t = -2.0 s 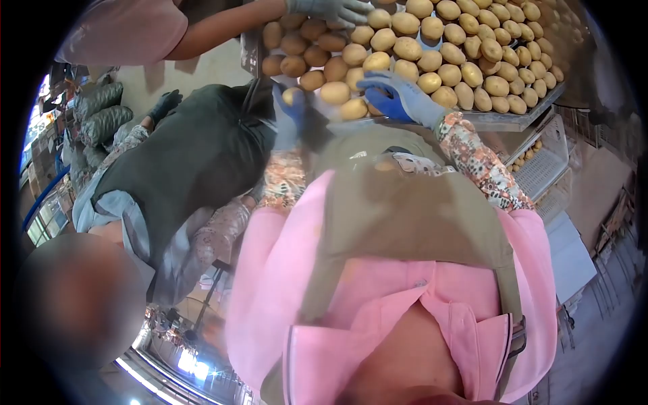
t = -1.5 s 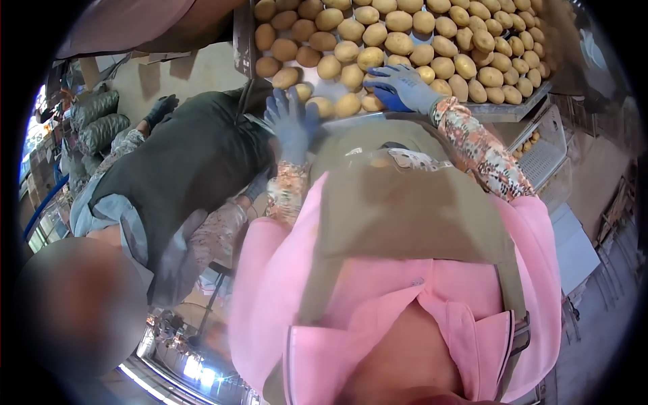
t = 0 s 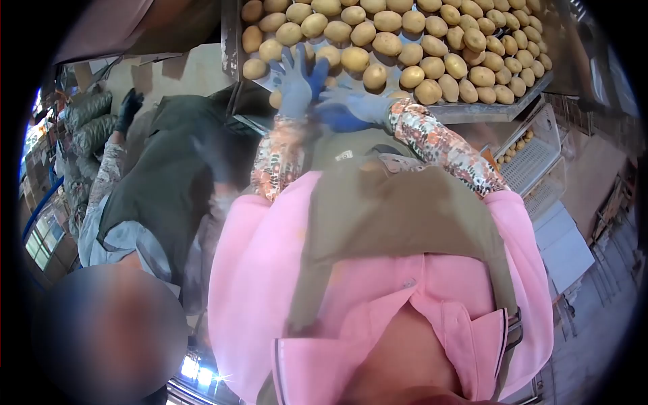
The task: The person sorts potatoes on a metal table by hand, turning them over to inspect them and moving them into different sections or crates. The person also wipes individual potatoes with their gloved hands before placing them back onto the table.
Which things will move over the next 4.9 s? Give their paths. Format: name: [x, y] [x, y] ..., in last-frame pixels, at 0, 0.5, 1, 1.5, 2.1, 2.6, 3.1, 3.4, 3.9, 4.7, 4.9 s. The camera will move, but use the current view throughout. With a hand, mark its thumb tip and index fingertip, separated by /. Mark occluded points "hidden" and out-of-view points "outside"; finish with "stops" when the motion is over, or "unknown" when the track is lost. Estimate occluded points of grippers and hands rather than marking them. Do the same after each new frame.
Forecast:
yellow potato: hidden [331, 108] [331, 108] [331, 108] [331, 108] [331, 108] [330, 79] [348, 85] [347, 84] [304, 101] hidden
left hand: [325, 64]/[300, 45] [304, 92]/[284, 80] [300, 98]/[277, 89] [318, 109]/[279, 95] [319, 101]/[294, 91] [322, 101]/[297, 94] [344, 89]/[316, 69] [368, 100]/[342, 65] [361, 97]/[338, 68] [326, 99]/[307, 82] [307, 75]/[295, 66]
right hand: [337, 109]/[322, 109] [377, 97]/[368, 75] [375, 98]/[366, 75] [353, 92]/[343, 78] [363, 104]/[353, 94] [354, 100]/[347, 82] [352, 103]/[340, 79] [362, 78]/[339, 81] [360, 93]/[354, 82] [366, 85]/[358, 75] [346, 99]/[336, 88]

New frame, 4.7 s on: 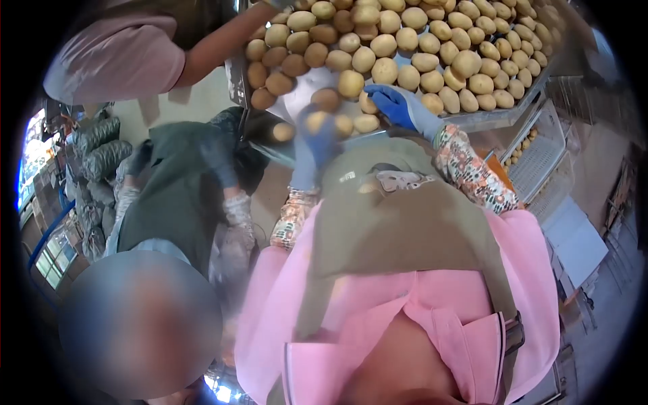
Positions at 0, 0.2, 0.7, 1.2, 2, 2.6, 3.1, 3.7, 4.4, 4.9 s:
left hand: [338, 120]/[318, 104] [317, 98]/[304, 89] [324, 106]/[312, 89] [303, 126]/[279, 117] [308, 108]/[289, 95] [303, 122]/[276, 110] [323, 124]/[300, 104] [323, 128]/[305, 109] [319, 128]/[301, 109] [308, 125]/[289, 108]
right hand: [374, 103]/[365, 94] [356, 118]/[346, 108] [367, 111]/[357, 102] [389, 137]/[375, 133] [341, 128]/[327, 117] [346, 114]/[333, 101] [360, 111]/[346, 99] [377, 97]/[366, 84] [386, 110]/[378, 102] [389, 108]/[372, 97]

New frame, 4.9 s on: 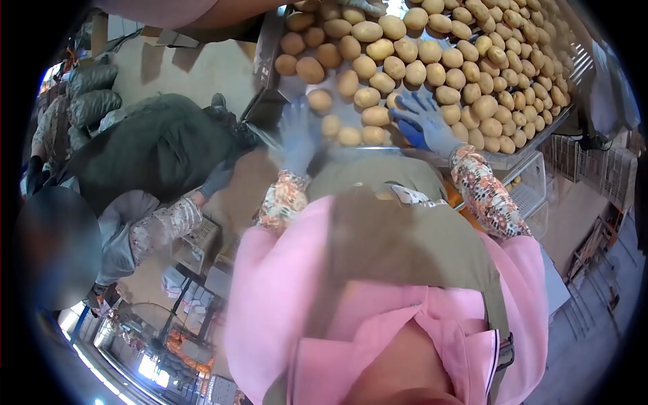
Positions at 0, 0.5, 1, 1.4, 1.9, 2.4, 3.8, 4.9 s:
left hand: [318, 123]/[304, 100] [321, 108]/[310, 85] [339, 91]/[324, 63] [334, 116]/[323, 93] [343, 71]/[319, 49] [316, 91]/[307, 74] [315, 113]/[309, 100] [344, 102]/[345, 85]
right hand: [405, 127]/[392, 113] [385, 117]/[375, 103] [369, 81]/[359, 63] [370, 135]/[361, 115] [369, 121]/[355, 111] [362, 119]/[353, 108] [361, 129]/[352, 109] [397, 115]/[401, 88]

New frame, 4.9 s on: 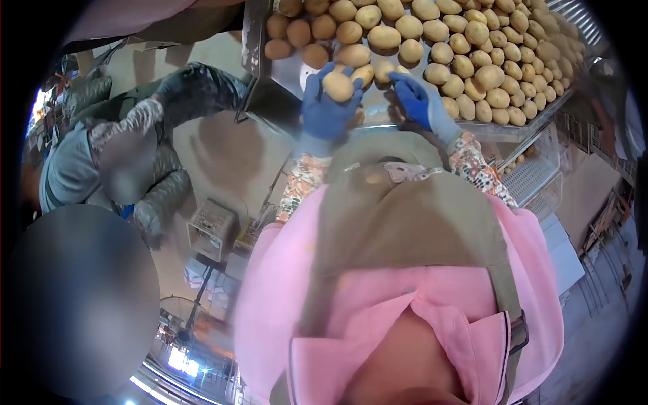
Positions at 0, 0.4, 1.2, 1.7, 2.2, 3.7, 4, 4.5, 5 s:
pale oval potato: [338, 86] [398, 95] [428, 85] hidden hidden hidden hidden hidden hidden
pale yellow potato: hidden hidden hidden hidden hidden [364, 84] [398, 90] [416, 105] [434, 80]
left hand: [337, 85]/[337, 67] [359, 99]/[353, 78] [379, 75]/[383, 52] [312, 81]/[293, 59] [411, 69]/[413, 40] [372, 71]/[357, 38] [358, 43]/[361, 24] [331, 108]/[325, 87] [361, 76]/[344, 47]
right hand: [397, 92]/[398, 63] [407, 79]/[381, 74] [413, 85]/[406, 73] [361, 102]/[357, 85] [452, 48]/[467, 30] [391, 87]/[380, 64] [383, 107]/[389, 74] [423, 92]/[385, 95] [413, 91]/[414, 75]

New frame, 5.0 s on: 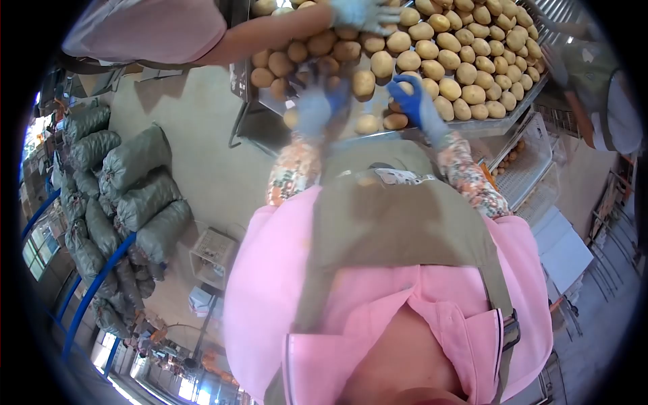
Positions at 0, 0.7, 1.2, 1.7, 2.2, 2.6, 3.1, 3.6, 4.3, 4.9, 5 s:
left hand: [339, 92]/[321, 67] [291, 82]/[279, 71] [325, 96]/[308, 63] [315, 123]/[293, 106] [327, 124]/[316, 105] [310, 44]/[303, 30] [304, 23]/[287, 8] [302, 36]/[291, 20] [295, 61]/[288, 40] [348, 86]/[325, 57] [358, 92]/[334, 60]
right hand: [388, 99]/[388, 84] [334, 134]/[327, 126] [362, 125]/[352, 106] [361, 127]/[350, 113] [395, 82]/[390, 76] [360, 96]/[359, 79] [339, 125]/[329, 107] [368, 112]/[365, 94] [382, 113]/[381, 98] [363, 105]/[357, 62] [362, 111]/[359, 63]

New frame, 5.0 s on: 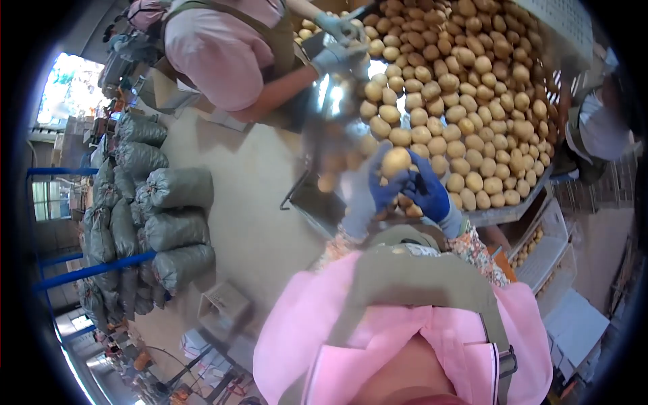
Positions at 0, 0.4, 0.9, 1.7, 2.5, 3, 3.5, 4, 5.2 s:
left hand: [405, 175]/[390, 149] [392, 192]/[385, 173] [363, 205]/[344, 187] [356, 191]/[338, 176] [388, 185]/[389, 165] [539, 300]/[557, 281] [382, 165]/[378, 152] [353, 211]/[340, 192] [404, 162]/[397, 141]
right hand: [405, 192]/[407, 154] [439, 188]/[447, 170] [427, 200]/[423, 181] [399, 204]/[393, 199] [379, 219]/[368, 205] [435, 191]/[430, 175] [414, 183]/[411, 166] [399, 203]/[389, 191] [522, 180]/[533, 176]

